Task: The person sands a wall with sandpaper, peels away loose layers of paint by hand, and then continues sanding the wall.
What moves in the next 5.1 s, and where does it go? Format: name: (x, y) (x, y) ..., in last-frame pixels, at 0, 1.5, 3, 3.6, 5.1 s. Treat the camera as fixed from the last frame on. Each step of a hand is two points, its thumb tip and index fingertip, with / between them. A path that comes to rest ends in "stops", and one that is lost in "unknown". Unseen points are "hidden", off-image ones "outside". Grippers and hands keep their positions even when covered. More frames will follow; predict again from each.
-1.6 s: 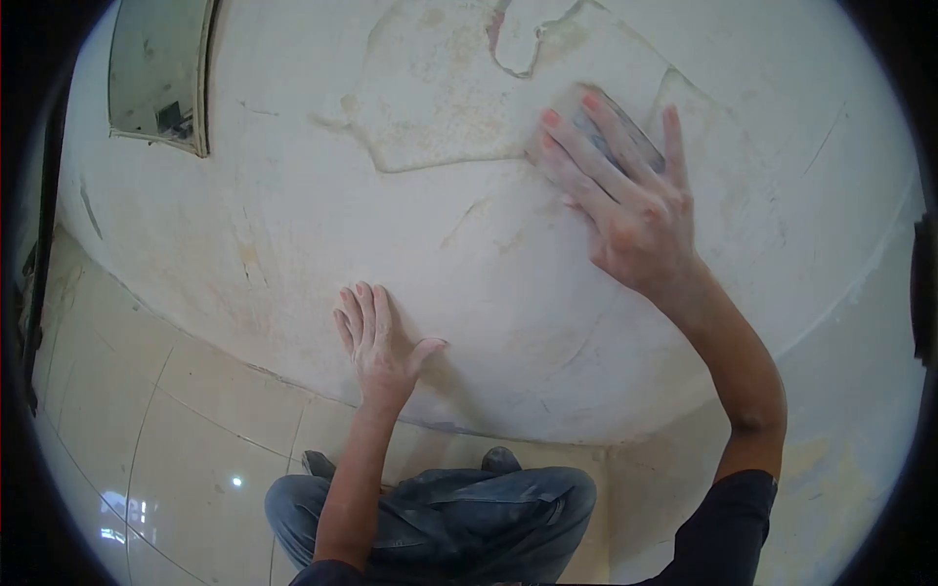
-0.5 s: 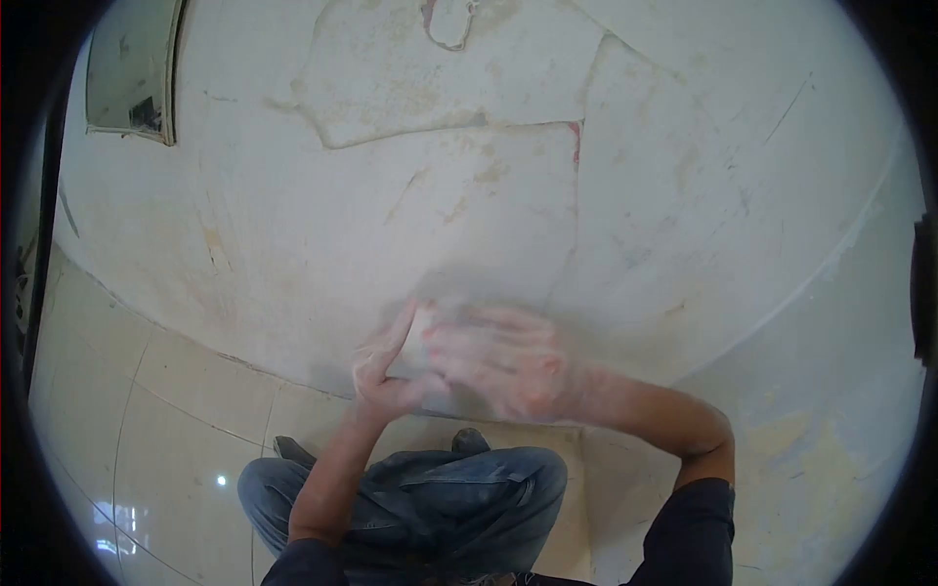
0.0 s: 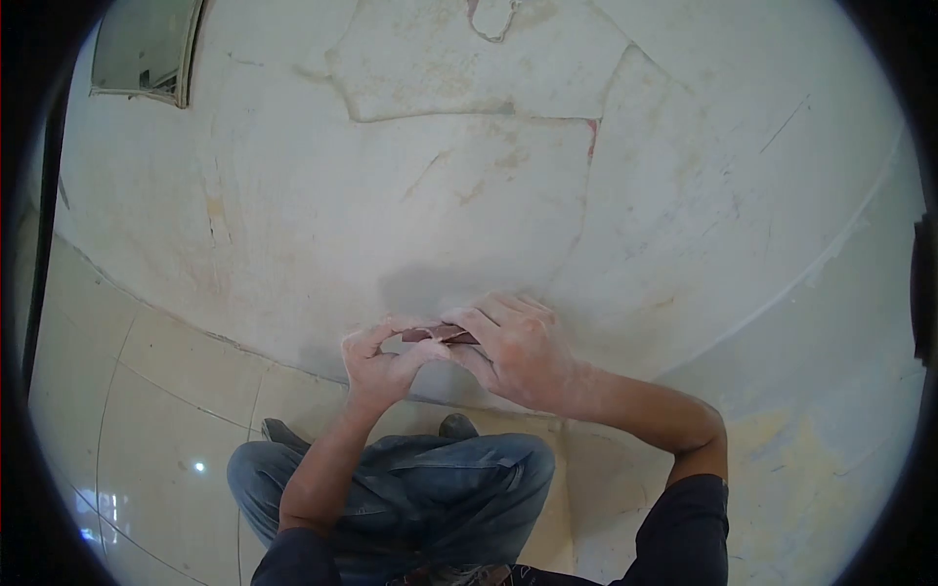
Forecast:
folded piece of sandpaper: (440, 334) (538, 122) (552, 120) (560, 116) (568, 142)
left hand: (443, 342)/(429, 325) (430, 307)/(421, 310) (405, 289)/(399, 299) stops
right hand: (453, 342)/(454, 315) (533, 120)/(552, 129) (560, 120)/(572, 113) (569, 116)/(588, 118) (575, 146)/(589, 140)

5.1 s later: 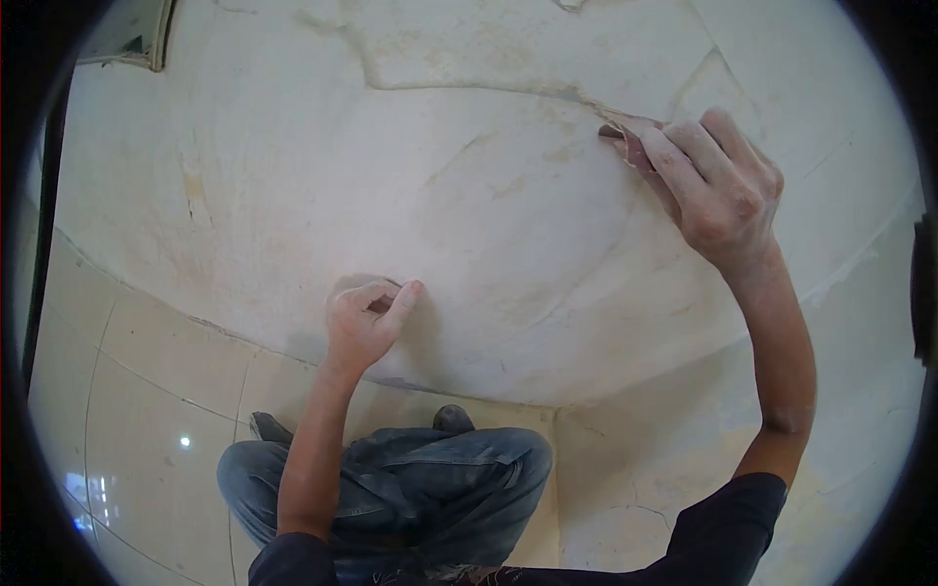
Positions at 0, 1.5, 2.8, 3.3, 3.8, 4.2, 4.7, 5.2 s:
folded piece of sandpaper: (633, 145) (635, 127) (560, 106) (481, 98) (417, 95) (471, 94) (601, 386) (579, 370)
left hand: (414, 288)/(402, 299) (410, 280)/(403, 300) (411, 280)/(403, 302) (408, 282)/(396, 302) (409, 280)/(395, 299) (408, 283)/(395, 302) (363, 265)/(342, 241) (540, 358)/(593, 318)
right hand: (640, 151)/(660, 148) (640, 128)/(663, 127) (574, 109)/(601, 105) (491, 99)/(515, 94) (427, 99)/(449, 89) (485, 93)/(514, 95) (619, 381)/(625, 370) (577, 357)/(583, 361)

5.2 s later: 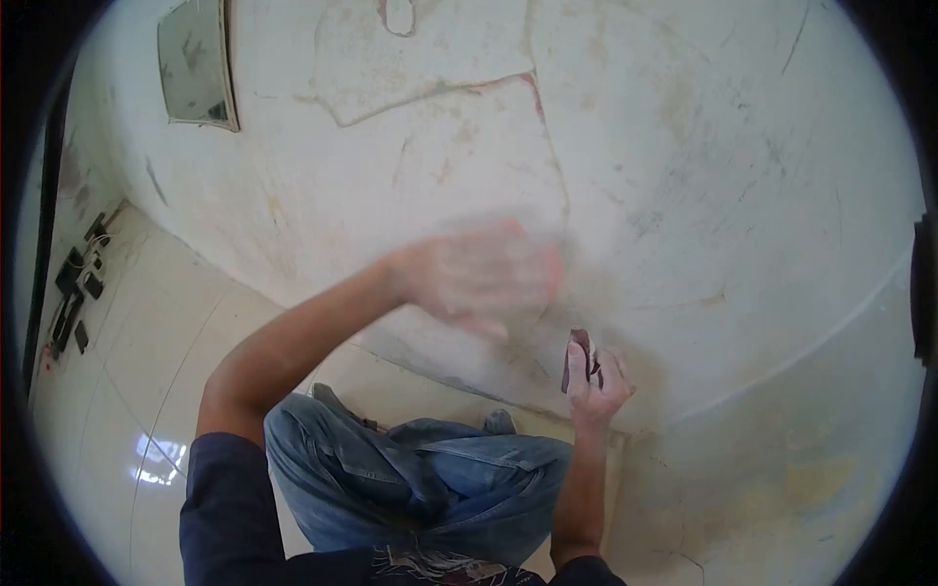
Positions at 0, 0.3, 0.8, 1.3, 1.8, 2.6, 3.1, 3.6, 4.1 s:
folded piece of sandpaper: (579, 360) (556, 376) (527, 396) (485, 374) (515, 222) (497, 115) (483, 73) (511, 38) (491, 98)
left hand: (501, 327)/(548, 285) (521, 219)/(521, 123) (533, 393)/(540, 376) (477, 359)/(469, 350) (406, 296)/(431, 302) (423, 302)/(428, 310) (425, 309)/(428, 313) (430, 314)/(430, 317) (433, 314)/(435, 316)
right hand: (576, 345)/(585, 351) (554, 364)/(560, 368) (533, 378)/(530, 381) (476, 378)/(497, 381) (498, 248)/(486, 205) (498, 149)/(455, 122) (481, 108)/(443, 83) (508, 83)/(478, 50) (483, 142)/(450, 112)

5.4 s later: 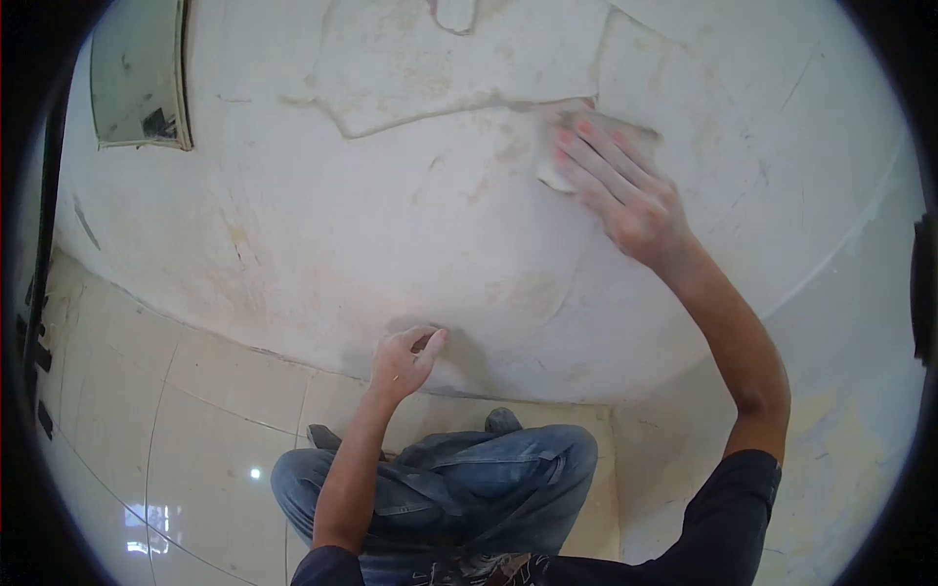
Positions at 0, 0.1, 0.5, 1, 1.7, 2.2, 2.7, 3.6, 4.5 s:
folded piece of sandpaper: (594, 151) (602, 156) (551, 170) (617, 11) (551, 67) (523, 204) (586, 7) (474, 367) (472, 382)
left hand: (442, 334)/(436, 333) (440, 331)/(436, 332) (444, 335)/(439, 334) (440, 336)/(435, 335) (441, 330)/(432, 335) (439, 329)/(431, 331) (439, 330)/(430, 334) (434, 393)/(414, 398) (440, 416)/(409, 417)
right hand: (586, 188)/(566, 155) (587, 187)/(571, 153) (539, 204)/(518, 173) outside (564, 100)/(535, 81) (539, 227)/(512, 215) (572, 52)/(564, 22) (489, 390)/(464, 380) (465, 398)/(458, 383)

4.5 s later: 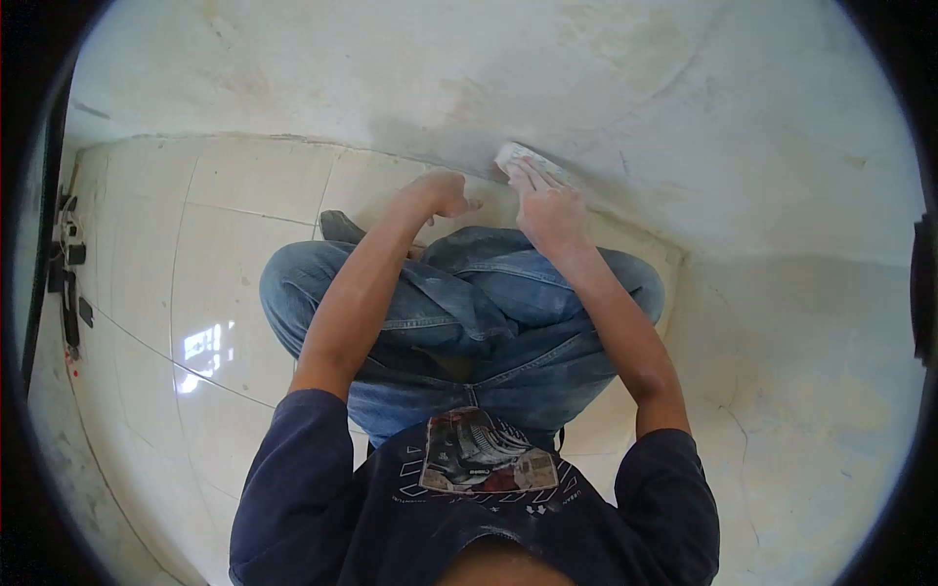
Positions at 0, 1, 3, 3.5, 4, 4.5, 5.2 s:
folded piece of sandpaper: (531, 168) (482, 185) hidden (483, 191) (486, 187) (487, 192) (492, 196)
left hand: (484, 207)/(448, 205) (483, 161)/(476, 170) (479, 210)/(465, 183) (489, 209)/(476, 189) (491, 201)/(483, 180) (491, 207)/(478, 183) (489, 185)/(474, 183)
right hand: (518, 189)/(512, 167) (486, 195)/(500, 185) (499, 218)/(502, 192) (491, 211)/(498, 187) (506, 203)/(507, 190) (505, 211)/(507, 196) (491, 216)/(500, 179)

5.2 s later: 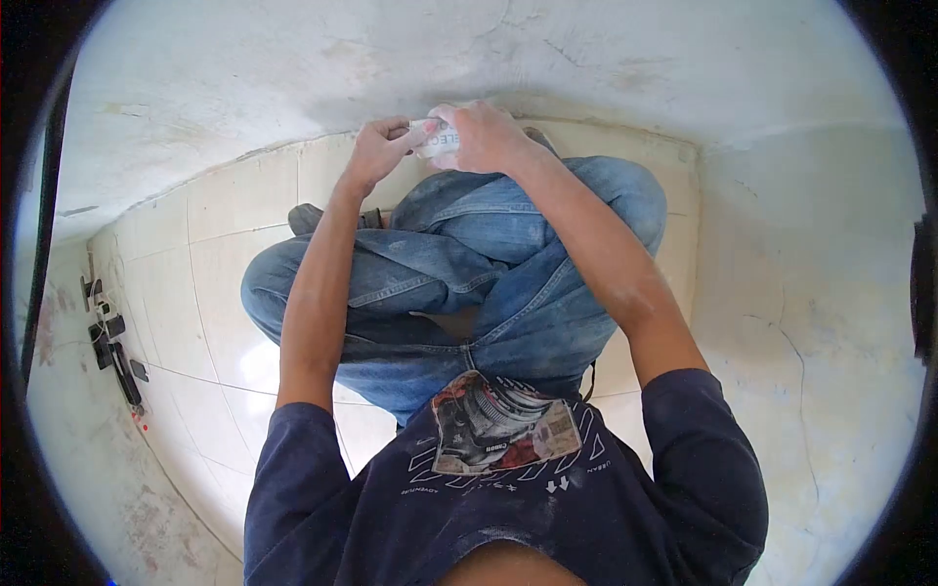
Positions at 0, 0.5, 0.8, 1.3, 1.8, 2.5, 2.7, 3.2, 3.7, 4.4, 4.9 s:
right hand: (437, 159)/(439, 119) (433, 150)/(448, 115) (425, 154)/(440, 115) (445, 155)/(451, 124) (442, 157)/(449, 123) (443, 159)/(453, 128) stops

